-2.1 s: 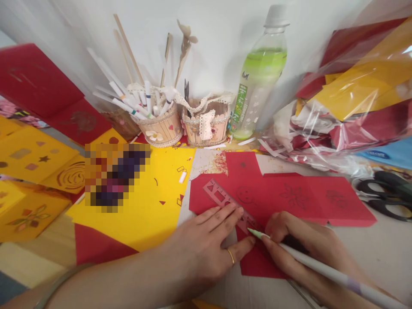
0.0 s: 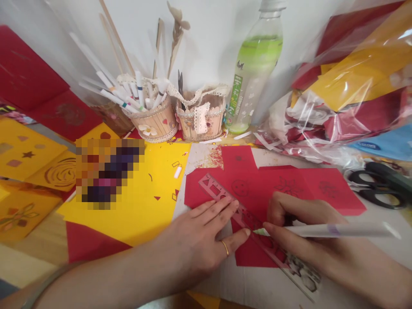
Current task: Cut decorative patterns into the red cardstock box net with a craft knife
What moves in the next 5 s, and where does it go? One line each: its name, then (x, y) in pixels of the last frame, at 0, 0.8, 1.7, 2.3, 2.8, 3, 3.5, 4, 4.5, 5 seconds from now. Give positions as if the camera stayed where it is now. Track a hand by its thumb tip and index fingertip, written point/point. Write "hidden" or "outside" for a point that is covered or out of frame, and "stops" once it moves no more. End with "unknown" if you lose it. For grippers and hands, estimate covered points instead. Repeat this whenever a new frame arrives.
white pen-style craft knife with green tip: (322, 231) (312, 237) (319, 237) (316, 273) (319, 269) (319, 267) (316, 267) (315, 267) (315, 263) (312, 261)
clear plastic stencil ruler: (255, 231) (254, 232) (254, 232) (252, 233) (245, 230) (244, 229) (242, 227) (240, 231) (241, 226) (240, 230)
left hand: (225, 244)/(246, 229) (226, 246)/(245, 229) (229, 245)/(245, 229) (230, 250)/(249, 236) (224, 250)/(243, 236) (222, 249)/(241, 236) (222, 249)/(240, 235) (220, 261)/(238, 241) (218, 255)/(235, 238) (219, 250)/(236, 232)
right hand: (263, 220)/(285, 239) (255, 219)/(278, 237) (261, 226)/(283, 243) (280, 257)/(273, 241) (287, 252)/(273, 243) (288, 249)/(273, 241) (302, 252)/(269, 241) (307, 250)/(270, 242) (311, 244)/(273, 232) (286, 246)/(268, 236)

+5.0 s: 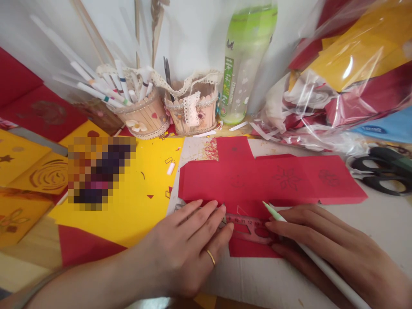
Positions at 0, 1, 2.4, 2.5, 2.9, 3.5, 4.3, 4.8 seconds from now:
clear plastic stencil ruler: (236, 226) (239, 228) (234, 218) (235, 217) (234, 216) (233, 216) (236, 223) (235, 218)
left hand: (214, 248)/(232, 227) (213, 236)/(230, 224) (213, 226)/(224, 219) (214, 226)/(224, 219) (213, 227)/(223, 219) (214, 227)/(221, 219) (216, 231)/(224, 223) (203, 253)/(224, 230)
right hand: (284, 240)/(266, 231) (288, 242)/(275, 230) (299, 237)/(272, 226) (298, 235)/(271, 224) (297, 232)/(267, 217) (298, 232)/(269, 219) (288, 237)/(274, 223) (290, 242)/(286, 239)

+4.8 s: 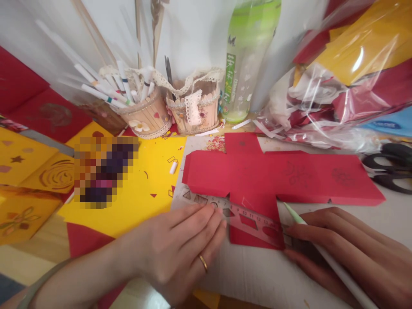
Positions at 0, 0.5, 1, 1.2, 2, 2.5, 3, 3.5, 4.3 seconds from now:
white pen-style craft knife with green tip: (326, 257) (335, 265) (327, 270) (325, 268) (319, 265) (321, 268) (321, 269) (320, 268) (342, 271)
left hand: (206, 252)/(227, 229) (209, 271)/(231, 243) (220, 222)/(233, 211) (218, 222)/(229, 211) (217, 227)/(230, 214) (217, 230)/(230, 215) (218, 229)/(230, 214) (218, 229)/(230, 214) (216, 239)/(238, 217)
right hand: (296, 242)/(291, 239) (299, 245)/(290, 234) (303, 250)/(277, 231) (299, 250)/(275, 232) (298, 246)/(276, 237) (298, 248)/(276, 240) (301, 250)/(275, 241) (301, 251)/(277, 243) (298, 253)/(288, 239)

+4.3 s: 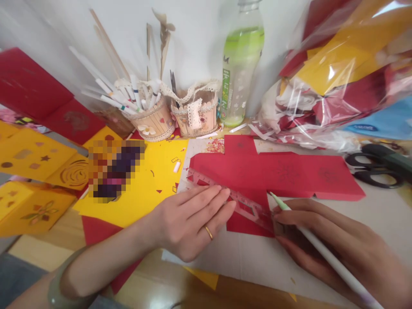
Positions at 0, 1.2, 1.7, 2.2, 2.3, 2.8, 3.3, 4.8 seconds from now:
white pen-style craft knife with green tip: (320, 248) outside outside outside outside outside (336, 303) hidden
clear plastic stencil ruler: (239, 203) (275, 207) (285, 214) (285, 215) (286, 216) (305, 233) (261, 211) (251, 210)
red cardstock box net: (266, 176) (269, 178) (275, 179) (267, 171) (262, 173) (232, 183) (220, 194) (223, 192)
left hand: (214, 225)/(233, 207) (234, 148)/(229, 145) (239, 146)/(234, 144) (249, 127)/(243, 125) unknown
right hand: (285, 237)/(277, 225) (311, 269)/(306, 246) (314, 272)/(309, 252) (317, 277)/(311, 254) (322, 278)/(311, 257) (349, 308)/(347, 283) (295, 261)/(286, 239) unknown

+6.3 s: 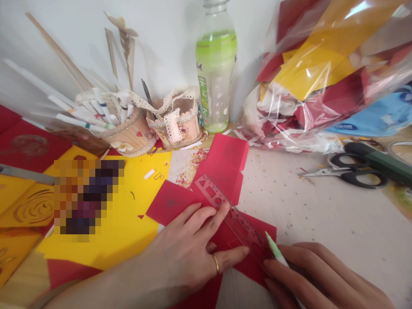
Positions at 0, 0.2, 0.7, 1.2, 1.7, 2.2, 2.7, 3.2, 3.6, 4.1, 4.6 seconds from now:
white pen-style craft knife with green tip: hidden hidden (363, 273) (316, 251) (309, 251) (326, 249) (305, 237) (291, 241) (284, 238) (292, 227) (283, 223)
clear plastic stencil ruler: (241, 226) (241, 227) (249, 237) stops
left hand: (229, 250)/(260, 244) (228, 250)/(259, 244) (224, 256)/(250, 246) (226, 260)/(253, 249) (225, 259)/(253, 248) (225, 257)/(252, 248) (223, 258)/(251, 248) stops

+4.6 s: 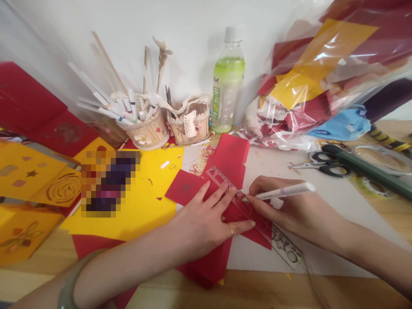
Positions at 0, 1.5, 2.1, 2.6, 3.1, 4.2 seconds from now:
white pen-style craft knife with green tip: (280, 192) (281, 196) (281, 197) (329, 225) (323, 255) outside
clear plastic stencil ruler: (252, 214) (252, 215) (251, 214) (251, 213) (263, 194) (326, 221)
left hand: (232, 229)/(252, 220) (231, 230)/(252, 221) (231, 229)/(252, 221) (228, 227)/(252, 219) (218, 211)/(244, 191) (235, 139)/(228, 133)
right hand: (249, 198)/(256, 206) (248, 200)/(254, 208) (254, 206)/(267, 220) (275, 207)/(264, 198) (295, 236)/(293, 225) outside/(387, 301)

